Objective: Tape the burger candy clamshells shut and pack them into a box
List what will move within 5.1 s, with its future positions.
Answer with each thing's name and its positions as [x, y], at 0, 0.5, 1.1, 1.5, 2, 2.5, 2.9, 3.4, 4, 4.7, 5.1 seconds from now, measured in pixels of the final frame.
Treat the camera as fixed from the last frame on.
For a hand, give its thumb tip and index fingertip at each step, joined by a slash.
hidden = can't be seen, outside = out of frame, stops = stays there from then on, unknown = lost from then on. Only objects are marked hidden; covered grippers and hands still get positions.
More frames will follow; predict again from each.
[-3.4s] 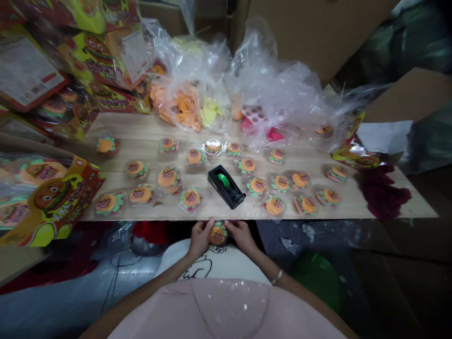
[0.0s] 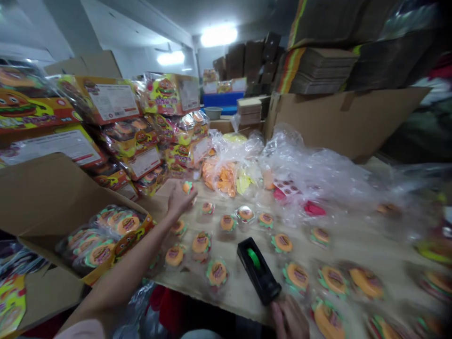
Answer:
burger candy in clear clamshell: [188, 188] [260, 305] [251, 324] outside outside outside outside [242, 330] outside outside outside
left hand: [195, 192]/[184, 184] [256, 297]/[253, 272] [255, 318]/[251, 295] [253, 331]/[256, 321] [242, 319]/[246, 307] [240, 316]/[246, 308] [236, 305]/[252, 305] [226, 293]/[243, 295] [233, 305]/[251, 307] [245, 319]/[249, 310] [241, 311]/[251, 311]
right hand: [273, 306]/[271, 314] [278, 297]/[266, 288] [263, 313]/[260, 299] outside/[266, 317] outside/[267, 319] [270, 337]/[268, 327] outside/[275, 311] outside [249, 338]/[242, 322] [257, 331]/[254, 315] [265, 329]/[260, 318]

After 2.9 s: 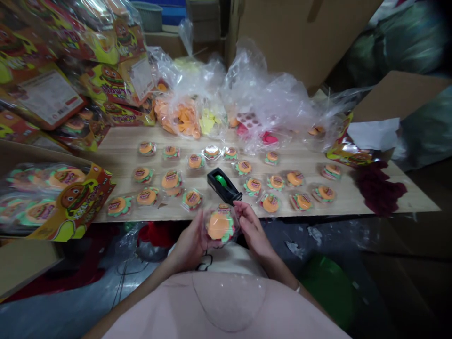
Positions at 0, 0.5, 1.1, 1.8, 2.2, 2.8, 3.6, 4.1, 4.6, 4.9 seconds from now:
burger candy in clear clamshell: [220, 225] [212, 221] [214, 227] [217, 225] [219, 224] [215, 222] [210, 212] [212, 218] [217, 229] [217, 236]
left hand: [206, 210]/[219, 208] [197, 206]/[212, 204] [204, 211]/[218, 209] [214, 216]/[217, 211] [211, 214]/[219, 212] [217, 220]/[216, 207] [211, 211]/[207, 199] [203, 204]/[214, 205] [210, 217]/[214, 215] [211, 221]/[217, 222]
right hand: [238, 221]/[235, 205] [238, 218]/[232, 218] [217, 224]/[211, 217] [223, 218]/[220, 211] [228, 214]/[224, 211] [223, 230]/[218, 211] [222, 240]/[217, 223] [232, 217]/[223, 219] [227, 220]/[230, 223] [229, 221]/[232, 229]

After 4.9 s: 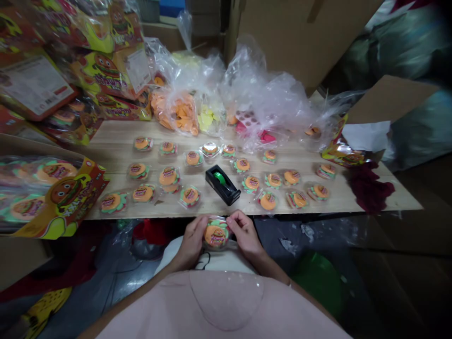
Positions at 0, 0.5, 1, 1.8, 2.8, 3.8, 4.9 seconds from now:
left hand: [210, 219]/[215, 220] [216, 219]/[209, 218] [220, 226]/[219, 222] [220, 218]/[219, 215] [211, 214]/[208, 215] [214, 215]/[209, 221] [224, 212]/[217, 219]
right hand: [228, 218]/[230, 226] [225, 216]/[228, 221] [228, 221]/[229, 225] [231, 225]/[230, 224] [224, 215]/[223, 220] [237, 189]/[236, 191] [225, 220]/[229, 223]

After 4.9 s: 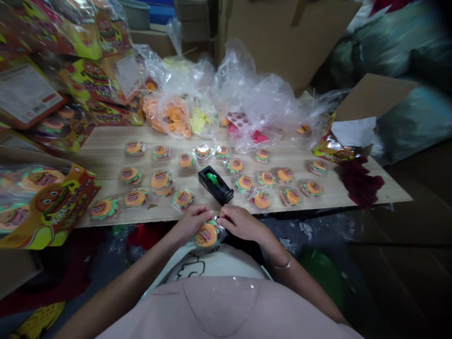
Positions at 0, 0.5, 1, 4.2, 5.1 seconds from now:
open yellow candy display box: [345, 141] [345, 141] [345, 141] [349, 129] [368, 129]
right hand: [217, 220]/[222, 223] [217, 218]/[219, 226] [222, 221]/[223, 224] [348, 151]/[344, 148] [326, 168]/[325, 156]

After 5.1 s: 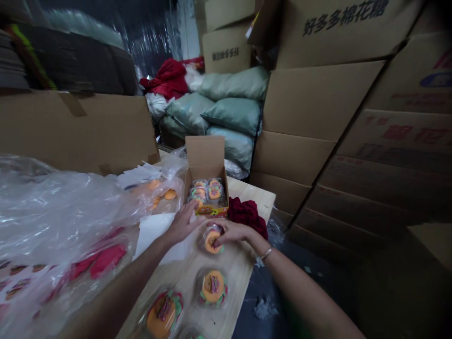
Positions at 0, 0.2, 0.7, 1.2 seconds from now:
burger candy in clear clamshell: [213, 240] [220, 207] [215, 199] [214, 206]
left hand: [205, 223]/[202, 206] [204, 221]/[202, 205] [203, 227]/[202, 209] [199, 233]/[199, 214]
right hand: [216, 245]/[207, 228] [221, 212]/[219, 200] [215, 200]/[213, 192] [215, 208]/[219, 202]

